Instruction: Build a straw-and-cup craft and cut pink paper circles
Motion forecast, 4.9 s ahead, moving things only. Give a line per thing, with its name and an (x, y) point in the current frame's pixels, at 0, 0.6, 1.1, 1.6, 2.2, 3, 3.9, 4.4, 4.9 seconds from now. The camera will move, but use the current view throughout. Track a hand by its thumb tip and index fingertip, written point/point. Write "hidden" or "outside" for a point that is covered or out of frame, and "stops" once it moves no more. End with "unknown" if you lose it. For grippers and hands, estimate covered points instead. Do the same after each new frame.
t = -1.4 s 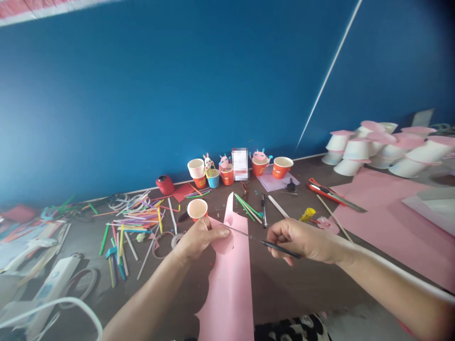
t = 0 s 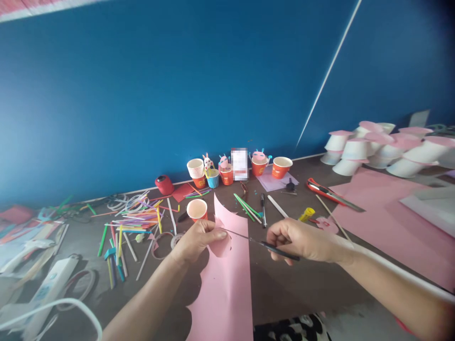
pink paper sheet with scalloped edge: (225, 279) (225, 279) (226, 279) (226, 279) (222, 283) (187, 308) (184, 291) (206, 294) (218, 279)
black-handled scissors: (262, 243) (262, 241) (260, 242) (260, 243) (257, 240) (239, 277) (281, 249) (308, 251) (319, 252)
pink paper circle: (220, 244) (218, 244) (219, 245) (219, 246) (207, 244) (153, 251) (165, 276) hidden hidden
left hand: (227, 233)/(231, 243) (224, 231)/(228, 241) (225, 233)/(229, 241) (227, 237)/(230, 245) (205, 232)/(213, 236) (149, 248)/(152, 244) (162, 269)/(164, 273) (223, 261)/(211, 271) (230, 242)/(228, 249)
right hand: (269, 253)/(273, 255) (270, 252)/(274, 254) (270, 254)/(272, 256) (269, 254)/(271, 256) (254, 249)/(258, 249) (247, 290)/(245, 284) (288, 261)/(292, 258) (316, 264)/(324, 267) (331, 266)/(332, 265)

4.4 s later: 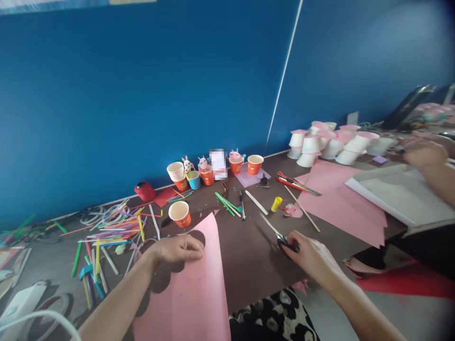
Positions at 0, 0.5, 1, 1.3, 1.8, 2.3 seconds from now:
pink paper sheet with scalloped edge: (189, 289) (203, 275) (200, 275) (199, 271) (203, 270) (203, 270)
black-handled scissors: (279, 235) (288, 234) stops
left hand: (202, 255)/(193, 267) (212, 238)/(211, 245) (211, 238)/(210, 229) (214, 271)/(214, 249) (214, 287)/(201, 250) (216, 287)/(204, 251)
right hand: (285, 245)/(291, 247) (298, 245)/(298, 244) (237, 265)/(235, 262) (238, 261)/(229, 249) (225, 284)/(221, 244) (229, 260)/(222, 235)

